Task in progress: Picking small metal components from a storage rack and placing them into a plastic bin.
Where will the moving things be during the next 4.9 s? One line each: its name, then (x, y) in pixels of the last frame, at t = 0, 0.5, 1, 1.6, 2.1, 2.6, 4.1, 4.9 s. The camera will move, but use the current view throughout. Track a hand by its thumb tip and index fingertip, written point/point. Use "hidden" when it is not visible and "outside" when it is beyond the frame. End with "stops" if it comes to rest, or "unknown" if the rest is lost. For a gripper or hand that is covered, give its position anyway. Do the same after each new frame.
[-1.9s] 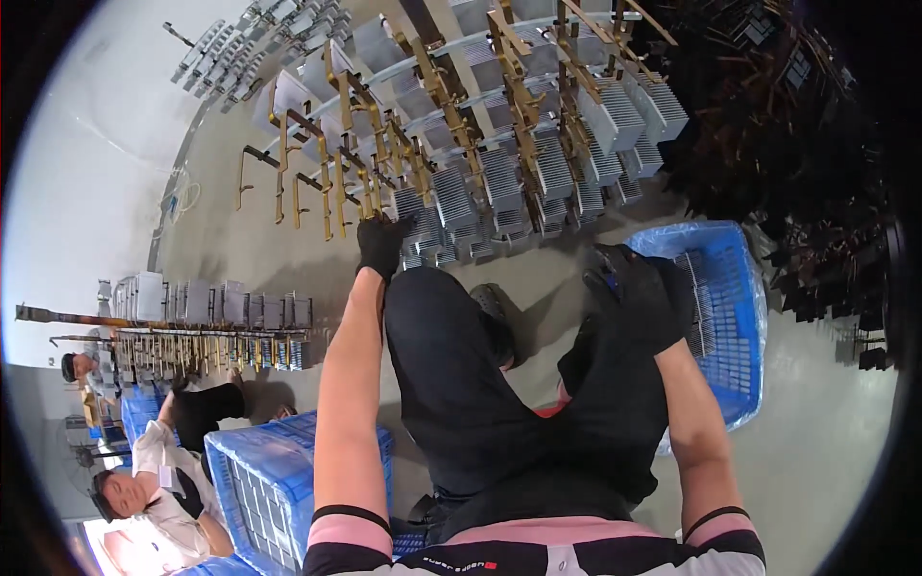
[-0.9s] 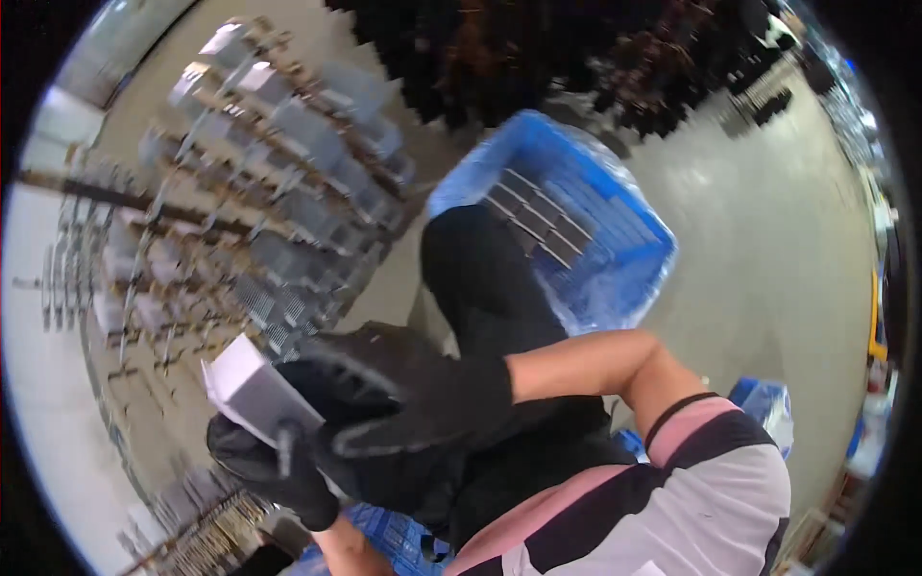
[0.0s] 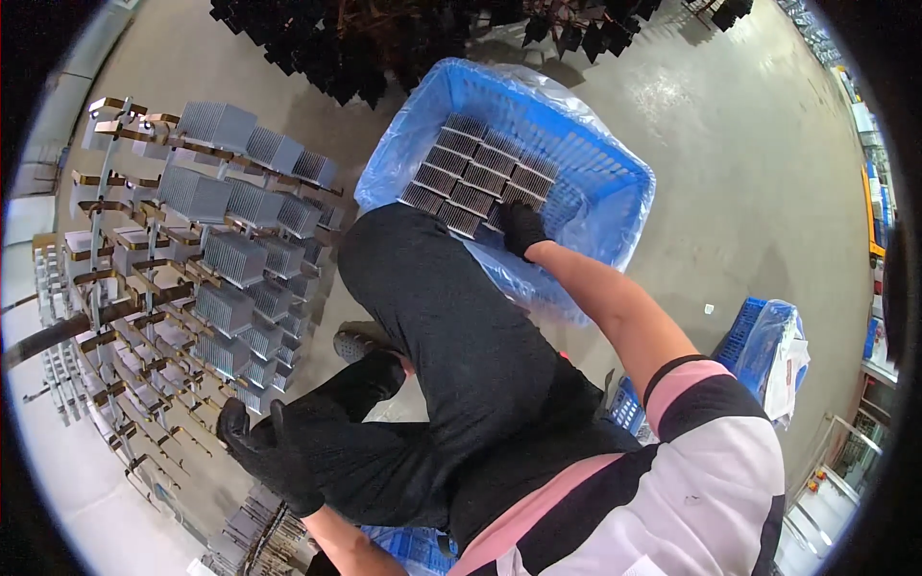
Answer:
finned aluminum heat sink: (222, 353) (222, 353) (222, 353) (225, 325) (238, 391) (190, 423) (504, 231) (482, 250)
left hand: (271, 407)/(234, 403) (250, 417)/(226, 417) (242, 403)/(240, 395) (247, 334)/(237, 337) (259, 395)/(246, 385) (278, 417)/(234, 431) (298, 370)/(279, 362) (260, 358)/(257, 349)
right hand: (509, 229)/(502, 210) (502, 225)/(495, 209) (319, 292)/(293, 270) (320, 323)/(297, 303) (314, 332)/(290, 309) (281, 408)/(243, 304) (506, 241)/(500, 223) (472, 188)/(473, 165)

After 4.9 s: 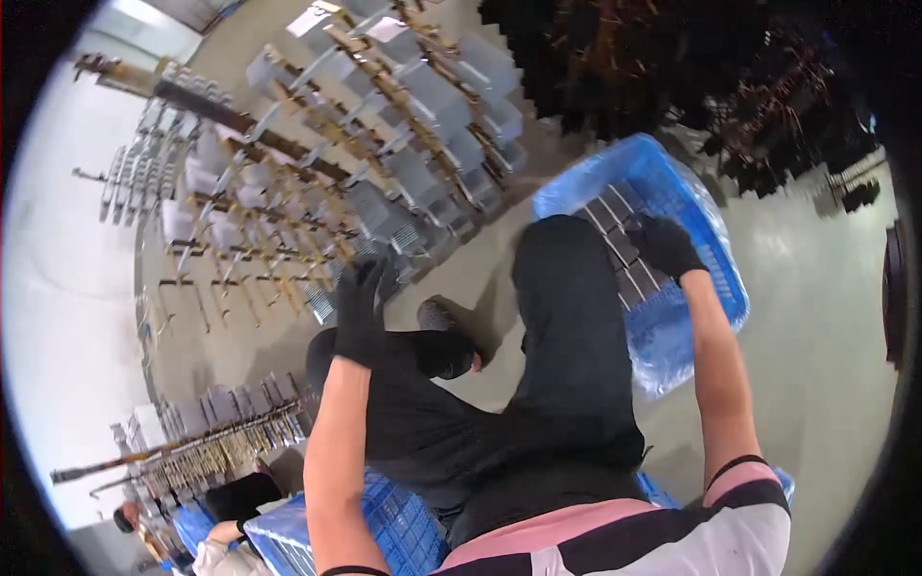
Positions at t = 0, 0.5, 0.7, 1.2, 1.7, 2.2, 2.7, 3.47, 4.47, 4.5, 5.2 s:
finned aluminum heat sink: (372, 207) (370, 201) (405, 192) (399, 222) (501, 201) (710, 313) (683, 290) (679, 295) (683, 294) (682, 296) (674, 297)
left hand: (388, 271)/(387, 262) (371, 219)/(364, 226) (396, 213)/(389, 214) (402, 241)/(388, 211) (503, 261)/(467, 231) (439, 281)/(414, 258) (434, 306)/(419, 286) (443, 315)/(430, 291) (451, 330)/(446, 308) stops
right hand: (629, 245)/(636, 229) (467, 274)/(455, 244) (489, 267)/(480, 239) (478, 268)/(470, 233) (500, 265)/(549, 182) (687, 305)/(700, 293) (681, 292)/(686, 285) (674, 307)/(688, 288) (686, 298)/(694, 287) (679, 303)/(687, 295) (667, 306)/(671, 306)

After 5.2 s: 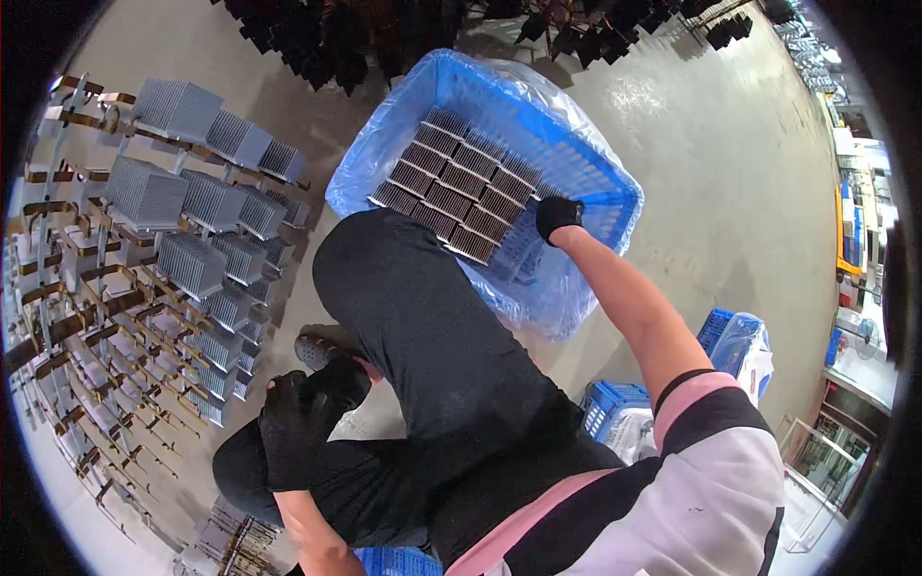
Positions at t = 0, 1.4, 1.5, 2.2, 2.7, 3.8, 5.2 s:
finned aluminum heat sink: (546, 204) hidden hidden hidden hidden (576, 205) (576, 205)
finned aluminum heat sink: (189, 265) (189, 265) (189, 265) (196, 243) (236, 273) (545, 209) hidden
left hand: (320, 395)/(302, 378) (236, 358)/(240, 352) (221, 335)/(225, 333) (218, 242)/(204, 258) (237, 301)/(234, 291) (262, 380)/(264, 371) (147, 171)/(163, 200)
right hand: (542, 217)/(546, 214) (405, 156)/(395, 125) (293, 286)/(272, 255) (274, 340)/(254, 315) (257, 330)/(244, 250) (544, 214)/(547, 194) (279, 297)/(258, 266)

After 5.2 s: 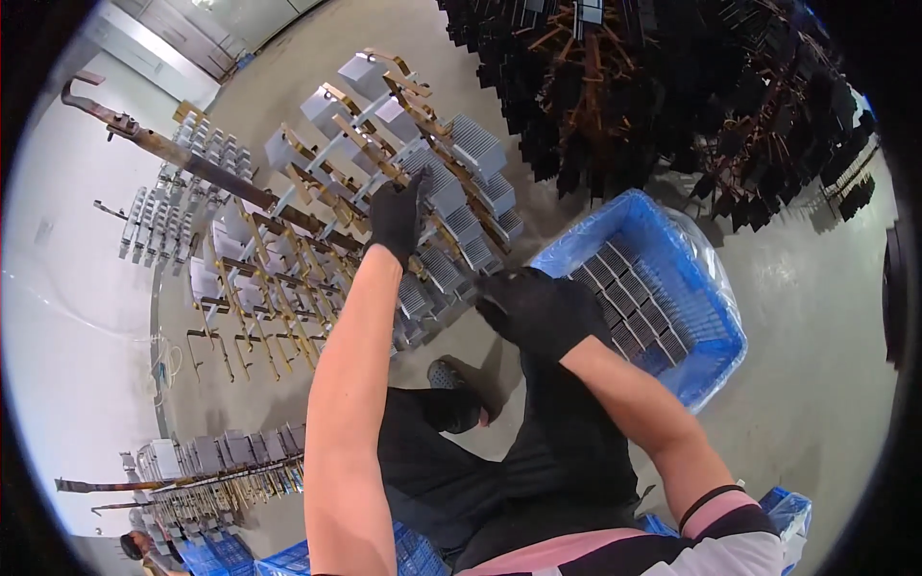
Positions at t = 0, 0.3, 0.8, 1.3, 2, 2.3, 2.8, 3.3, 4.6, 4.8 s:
finned aluminum heat sink: (436, 184) (451, 180) (433, 180) (496, 233) (670, 356) (654, 355) (655, 355) hidden hidden hidden
finned aluminum heat sink: (477, 148) (477, 148) (477, 148) (477, 148) (477, 148) (477, 148) (477, 148) (477, 148) (577, 175) (627, 264)
left hand: (422, 170)/(418, 196) (436, 168)/(424, 194) (428, 180)/(412, 198) (490, 252)/(452, 245) (450, 336)/(429, 316) (445, 341)/(432, 328) (446, 343)/(433, 329) (445, 291)/(447, 283) (473, 290)/(475, 287) (408, 338)/(411, 331)
right hand: (493, 299)/(490, 273) (493, 298)/(485, 278) (501, 282)/(502, 249) (534, 273)/(539, 230) (654, 359)/(663, 345) (651, 363)/(659, 347) (650, 353)/(654, 340) (607, 278)/(618, 256) (576, 188)/(589, 158) (625, 287)/(639, 258)

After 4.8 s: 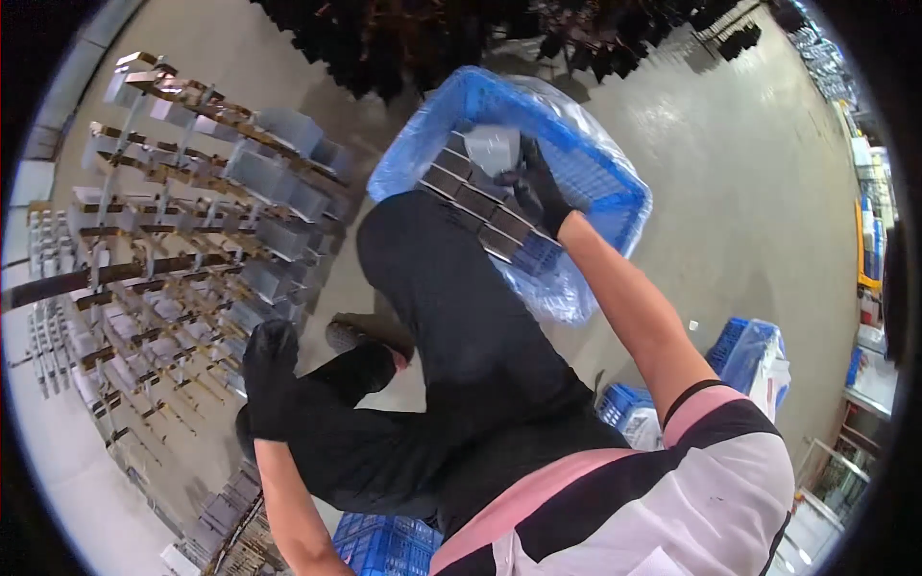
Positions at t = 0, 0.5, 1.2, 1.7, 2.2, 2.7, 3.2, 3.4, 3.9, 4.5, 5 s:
finned aluminum heat sink: (494, 151) (551, 252) (545, 250) (555, 218) hidden hidden hidden hidden hidden (554, 260) (554, 260)
finned aluminum heat sink: (261, 174) (261, 174) (261, 174) (261, 174) (279, 164) (279, 162) (288, 179) (312, 188) (497, 233) (537, 264) (536, 262)
left hand: (286, 328)/(287, 318) (319, 339)/(312, 334) (322, 349)/(316, 341) (317, 319)/(310, 312) (294, 224)/(279, 198) (294, 193)/(287, 193) (304, 247)/(310, 240) (306, 315)/(311, 303) (302, 344)/(306, 334) (317, 348)/(311, 337) (311, 350)/(309, 340)
right hand: (500, 177)/(505, 140) (558, 257)/(556, 243) (548, 248)/(549, 237) (541, 221)/(544, 207) (302, 198)/(292, 149) (295, 200)/(285, 150) (305, 199)/(301, 147) (334, 189)/(334, 135) (532, 236)/(529, 225) (544, 264)/(547, 257) (534, 265)/(538, 255)

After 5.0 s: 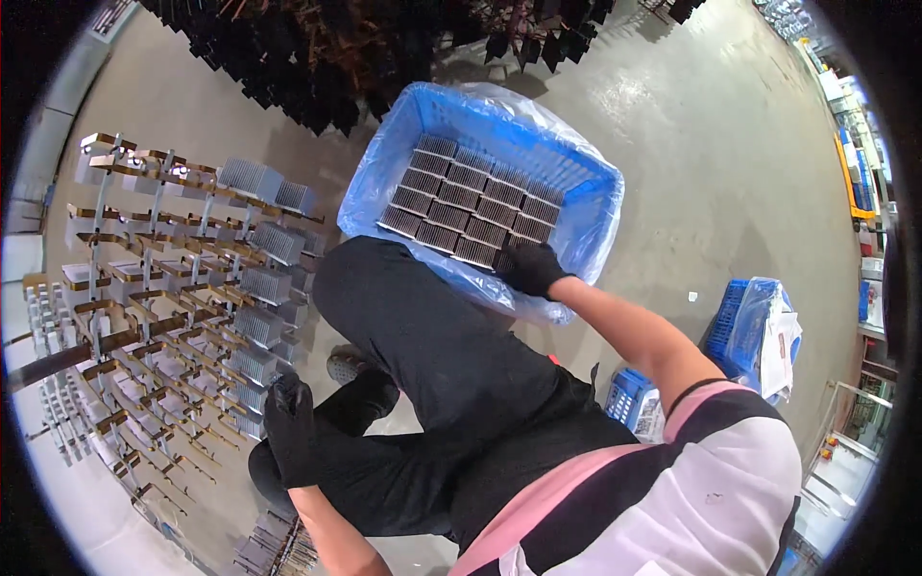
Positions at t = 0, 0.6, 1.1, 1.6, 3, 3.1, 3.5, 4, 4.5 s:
newspaper sheet: hidden hidden (702, 432) (683, 424) (696, 420) (704, 428) (754, 382) (697, 123) (582, 113)
left hand: (301, 391)/(298, 381) (299, 363)/(297, 351) (325, 308)/(330, 292) (299, 280)/(303, 271) (287, 243)/(294, 233) (304, 249)/(306, 232) (330, 249)/(335, 219) (382, 225)/(381, 167) (429, 187)/(461, 130)
right hand: (509, 266)/(512, 255) (515, 310)/(519, 274) (617, 334)/(619, 328) (655, 388)/(655, 394) (682, 404)/(675, 409) (693, 410)/(688, 415) (740, 346)/(756, 344) (568, 196)/(541, 164) (551, 208)/(518, 183)

